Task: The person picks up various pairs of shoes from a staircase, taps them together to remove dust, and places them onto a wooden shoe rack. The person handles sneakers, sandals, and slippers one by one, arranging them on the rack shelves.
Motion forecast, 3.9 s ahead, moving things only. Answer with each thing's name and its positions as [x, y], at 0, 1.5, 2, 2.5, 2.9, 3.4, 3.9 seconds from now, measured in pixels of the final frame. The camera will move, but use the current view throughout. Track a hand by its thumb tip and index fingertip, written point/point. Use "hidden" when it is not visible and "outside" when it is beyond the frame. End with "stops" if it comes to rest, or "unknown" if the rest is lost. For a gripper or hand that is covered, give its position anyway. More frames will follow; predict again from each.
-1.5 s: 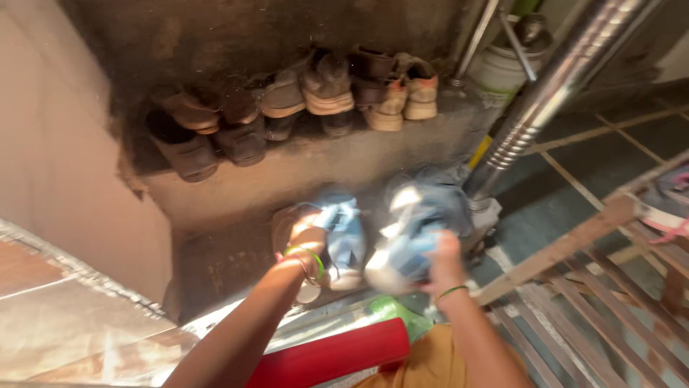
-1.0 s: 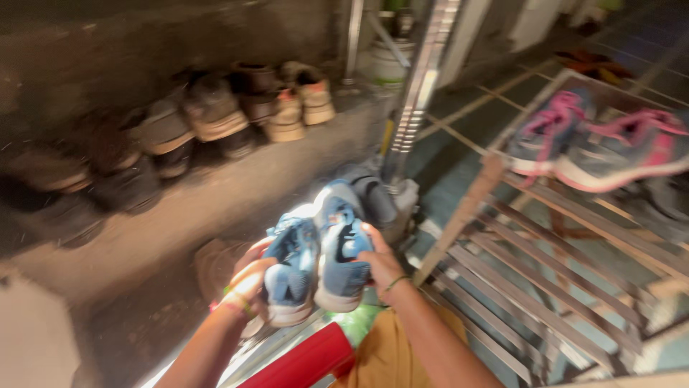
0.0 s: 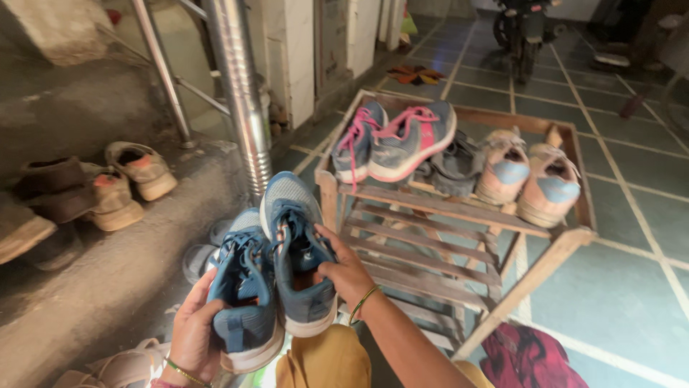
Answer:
blue sneaker with white sole: [245, 293] [404, 292] [403, 289] [421, 289] [426, 282] [437, 281] [435, 285]
blue sneaker with white sole: [298, 254] [449, 294] [451, 288] [462, 299] [467, 293] stops
left hand: [225, 304]/[223, 271] [391, 296]/[389, 275] [390, 301]/[387, 276] [412, 287]/[415, 268] [420, 271]/[419, 251] [425, 256]/[422, 254] [431, 272]/[432, 265]
right hand: [321, 272]/[316, 228] [465, 312]/[466, 280] [468, 320]/[468, 286] [476, 315]/[480, 288] [480, 292]/[488, 270] [489, 286]/[495, 277] [488, 289]/[493, 280]

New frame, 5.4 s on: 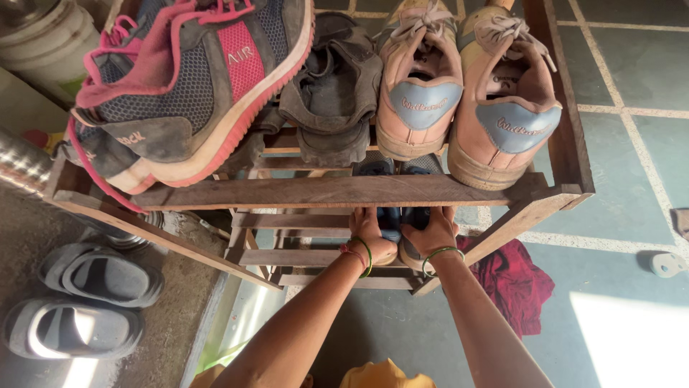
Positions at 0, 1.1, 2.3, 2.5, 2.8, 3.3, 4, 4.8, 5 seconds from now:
blue sneaker with white sole: [379, 218] [370, 231] [383, 247] [382, 242] [382, 245] [389, 273] [389, 273] hidden hidden
blue sneaker with white sole: [420, 218] [427, 229] [435, 251] [434, 249] [433, 250] [452, 278] [452, 278] hidden hidden
left hand: [393, 246]/[370, 195] [392, 279]/[385, 212] [382, 288]/[384, 218] [384, 283]/[384, 216] [384, 285]/[385, 217] [385, 291]/[386, 223] [391, 317]/[397, 250] [8, 372]/outside outside
right hand: [402, 228]/[429, 194] [405, 247]/[424, 215] [417, 264]/[421, 217] [415, 266]/[421, 217] [414, 267]/[421, 216] [416, 270]/[429, 217] [418, 271]/[453, 230] [134, 280]/[138, 234] [6, 302]/[9, 249]

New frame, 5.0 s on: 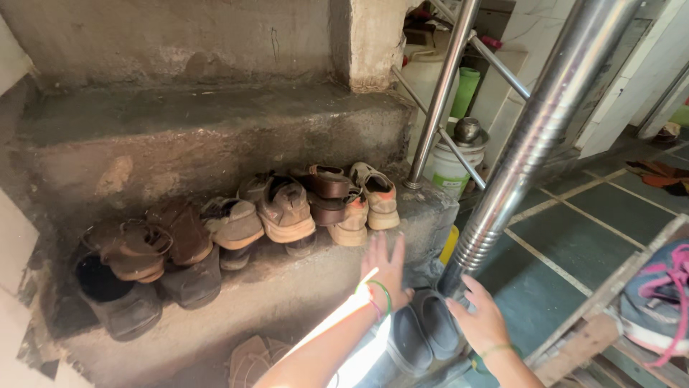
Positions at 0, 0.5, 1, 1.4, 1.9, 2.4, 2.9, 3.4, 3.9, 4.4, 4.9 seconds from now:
white sneaker with black stripes: [349, 217] [349, 217] [352, 213] [353, 229] [369, 213] [374, 214] [371, 217] [374, 218] [392, 226] [404, 261] [378, 289]
white sneaker with black stripes: [376, 196] [376, 196] [376, 200] [383, 216] [412, 226] [411, 228] [408, 233] [413, 231] [432, 248] [450, 281] [431, 302]
left hand: [412, 295]/[399, 234] [366, 230]/[359, 194] [356, 221]/[357, 215] [358, 223]/[358, 215] [380, 234]/[386, 221] [402, 235]/[363, 218] [384, 210]/[389, 221] [393, 227]/[390, 235] [402, 257]/[402, 260] [417, 322]/[416, 303] outside/[403, 338]
right hand: [451, 305]/[467, 279] [385, 227]/[404, 196] [377, 222]/[384, 203] [395, 223]/[404, 209] [421, 239]/[434, 225] [413, 242]/[434, 222] [425, 234]/[426, 239] [420, 239]/[425, 240] [444, 267]/[437, 262] [458, 333]/[465, 304] outside/[454, 344]

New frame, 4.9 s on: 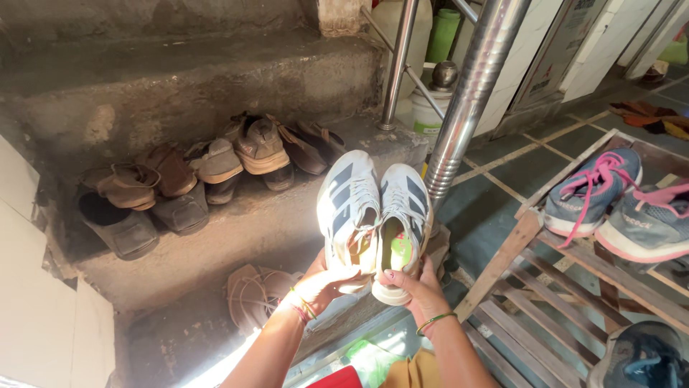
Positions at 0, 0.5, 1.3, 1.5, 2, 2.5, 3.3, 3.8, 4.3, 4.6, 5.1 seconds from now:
white sneaker with black stripes: [350, 218] [338, 231] [283, 263] [294, 262] [299, 266] [289, 273] [302, 264] [280, 255] [310, 262] [308, 258] [302, 260]
white sneaker with black stripes: [402, 232] [391, 247] [378, 267] [352, 270] [351, 264] [375, 260] [381, 258] [402, 246] [343, 253] [351, 257] [363, 256]
left hand: [355, 270]/[360, 239] [339, 260]/[338, 246] [300, 290]/[292, 279] [299, 303]/[289, 290] [301, 315]/[289, 300] [292, 304]/[283, 292] [298, 286]/[292, 277] [288, 288]/[273, 270] [304, 289]/[293, 276] [305, 294]/[295, 283] [298, 280]/[288, 264]
right hand: [392, 274]/[406, 246] [387, 284]/[399, 261] [367, 287]/[383, 273] [357, 296]/[374, 274] [352, 296]/[376, 268] [373, 284]/[386, 271] [366, 287]/[386, 268] [379, 279]/[412, 257] [351, 289]/[374, 257] [358, 291]/[379, 260] [367, 283]/[381, 268]

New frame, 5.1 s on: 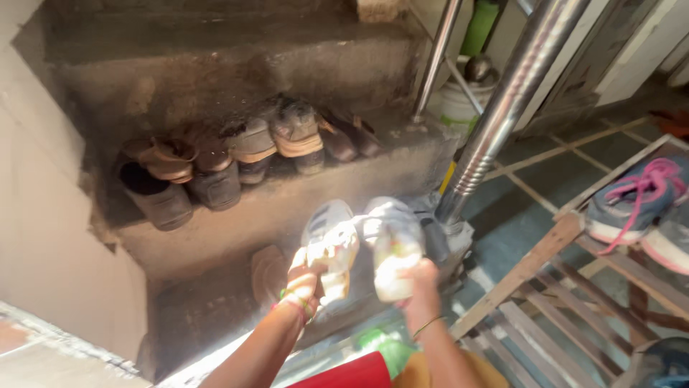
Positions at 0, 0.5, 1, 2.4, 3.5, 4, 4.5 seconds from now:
white sneaker with black stripes: [331, 246] [336, 243] [321, 251] [316, 253] [317, 256] [329, 249] [336, 247]
white sneaker with black stripes: [394, 246] [378, 247] [368, 251] [376, 249] [405, 243] [422, 245] [398, 248]
left hand: [327, 265]/[316, 249] [332, 273]/[313, 248] [332, 285]/[310, 261] [317, 275]/[301, 253] [322, 268]/[307, 255] [342, 280]/[329, 254] [330, 265]/[319, 250]
right hand: [398, 273]/[411, 259] [400, 273]/[418, 258] [379, 282]/[397, 264] [382, 275]/[402, 253] [404, 266]/[417, 255] [412, 266]/[435, 258] [399, 275]/[425, 257]

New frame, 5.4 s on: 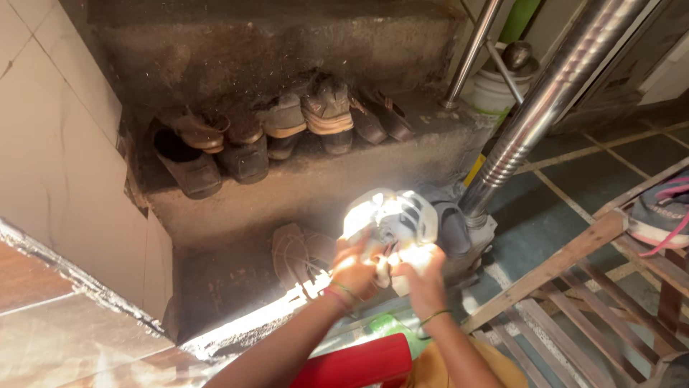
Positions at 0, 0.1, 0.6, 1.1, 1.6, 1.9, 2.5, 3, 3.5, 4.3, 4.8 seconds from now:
white sneaker with black stripes: [369, 228] [341, 235] [329, 233] [362, 234] [345, 229] [338, 227] [341, 220] [359, 217] [336, 221] [339, 226] [368, 233]
white sneaker with black stripes: [410, 233] [436, 237] [439, 232] [407, 228] [434, 222] [425, 219] [475, 224] [403, 223] [444, 206] [454, 244] [427, 235]
left hand: [365, 274]/[361, 248] [351, 268]/[341, 248] [330, 234]/[331, 230] [345, 244]/[343, 234] [341, 240]/[346, 236] [327, 240]/[323, 231] [346, 244]/[335, 218] [358, 257]/[349, 220] [360, 235]/[334, 208] [334, 236]/[326, 232] [350, 250]/[347, 234]
right hand: [414, 264]/[442, 245] [436, 263]/[456, 250] [448, 250]/[440, 242] [434, 252]/[420, 242] [449, 252]/[434, 244] [444, 253]/[431, 246] [447, 252]/[468, 252] [412, 266]/[443, 242] [427, 247]/[458, 225] [463, 272]/[474, 268] [437, 259]/[447, 254]

